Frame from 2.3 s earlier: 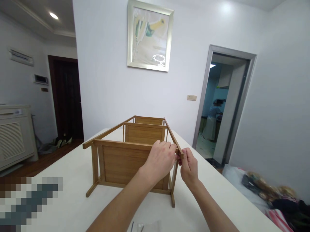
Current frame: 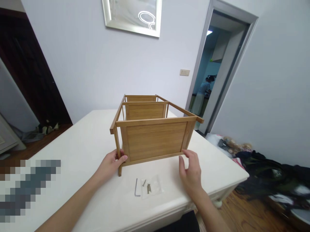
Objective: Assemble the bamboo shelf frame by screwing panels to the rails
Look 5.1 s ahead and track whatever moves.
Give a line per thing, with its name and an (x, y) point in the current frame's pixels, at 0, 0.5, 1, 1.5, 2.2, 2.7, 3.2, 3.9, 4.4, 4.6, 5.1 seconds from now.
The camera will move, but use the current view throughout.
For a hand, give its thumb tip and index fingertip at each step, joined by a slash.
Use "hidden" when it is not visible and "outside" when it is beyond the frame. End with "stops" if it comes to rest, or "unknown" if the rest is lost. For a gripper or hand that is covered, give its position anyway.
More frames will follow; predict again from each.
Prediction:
bamboo shelf frame: (153, 129) (153, 130) (153, 130) (154, 131) (155, 131) (155, 131) (158, 129) (159, 128) stops
small metal screw: (150, 188) (150, 188) (150, 188) (151, 187) (153, 170) (125, 157) (109, 144) (109, 125) (112, 126) (113, 125) (115, 124)
left hand: (128, 155)/(125, 156) (130, 156)/(127, 157) (129, 156)/(128, 157) (128, 156)/(126, 152) (116, 149)/(112, 157) (125, 157)/(126, 157) (107, 144)/(108, 144) (108, 123)/(107, 123) (110, 126)/(108, 127) (110, 126)/(112, 125) (111, 131)/(111, 124)
right hand: (182, 157)/(182, 150) (153, 184)/(149, 182) (155, 186)/(148, 186) (156, 183)/(151, 184) (156, 168)/(154, 171) (124, 155)/(126, 158) (125, 116)/(122, 117) (129, 125)/(120, 120) (128, 125)/(119, 123) stops

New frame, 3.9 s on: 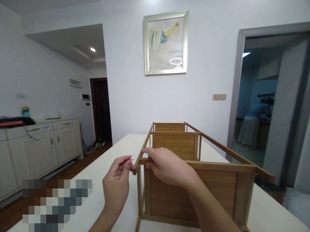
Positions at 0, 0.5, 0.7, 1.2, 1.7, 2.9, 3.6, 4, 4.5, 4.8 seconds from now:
left hand: (130, 159)/(130, 157) (131, 162)/(131, 161) (131, 162)/(134, 160) (131, 168)/(133, 159) (138, 171)/(135, 159) (132, 161)/(136, 155) (132, 155)/(134, 154) stops
right hand: (149, 164)/(141, 156) (149, 164)/(140, 160) (149, 163)/(140, 159) (149, 165)/(141, 160) (150, 165)/(141, 165) (148, 159)/(144, 159) (147, 161)/(143, 161) stops

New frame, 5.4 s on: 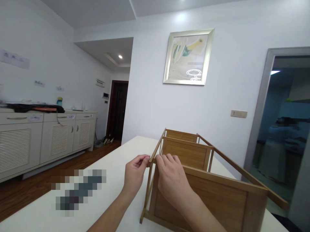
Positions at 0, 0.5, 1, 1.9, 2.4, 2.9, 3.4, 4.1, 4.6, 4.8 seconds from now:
left hand: (150, 156)/(150, 156) (150, 158)/(151, 156) (149, 158)/(151, 155) (149, 158)/(150, 156) (148, 159)/(149, 156) (149, 167)/(149, 157) (147, 157)/(149, 157) (149, 158)/(149, 157) stops
right hand: (164, 169)/(156, 165) (158, 171)/(157, 158) (158, 170)/(157, 160) (153, 198)/(147, 191) (143, 226)/(142, 221) (142, 227)/(141, 224) (141, 228)/(142, 222) (140, 226)/(142, 221) (142, 227)/(141, 221) (143, 228)/(141, 222)

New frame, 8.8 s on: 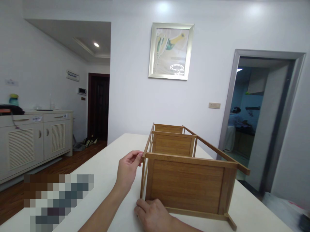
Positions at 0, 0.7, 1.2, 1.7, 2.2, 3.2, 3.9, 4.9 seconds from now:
left hand: (143, 152)/(143, 153) (142, 151)/(143, 154) (143, 154)/(143, 151) (144, 152)/(144, 154) (143, 152)/(141, 151) (143, 151)/(140, 150) (141, 165)/(142, 165) (147, 202)/(146, 194)
right hand: (140, 219)/(138, 214) (139, 217)/(138, 213) (138, 217)/(139, 214) (139, 217)/(139, 213) (139, 217)/(139, 213) (140, 219)/(138, 213) (146, 216)/(134, 210) outside

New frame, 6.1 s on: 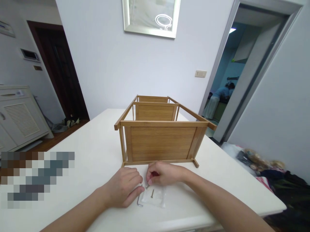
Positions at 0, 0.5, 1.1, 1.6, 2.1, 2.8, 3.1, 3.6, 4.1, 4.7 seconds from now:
small metal screw: (148, 186) (143, 172) (119, 157) (121, 160) (121, 163) (122, 161) stops
left hand: (141, 187)/(140, 188) (142, 176)/(142, 176) (118, 158)/(120, 159) (120, 161)/(119, 165) (120, 163)/(119, 165) (121, 162)/(122, 161) (119, 163)/(121, 161) stops
right hand: (151, 184)/(149, 185) (143, 171)/(142, 174) (150, 163)/(146, 164) (151, 163)/(151, 165) (154, 162)/(152, 164) stops

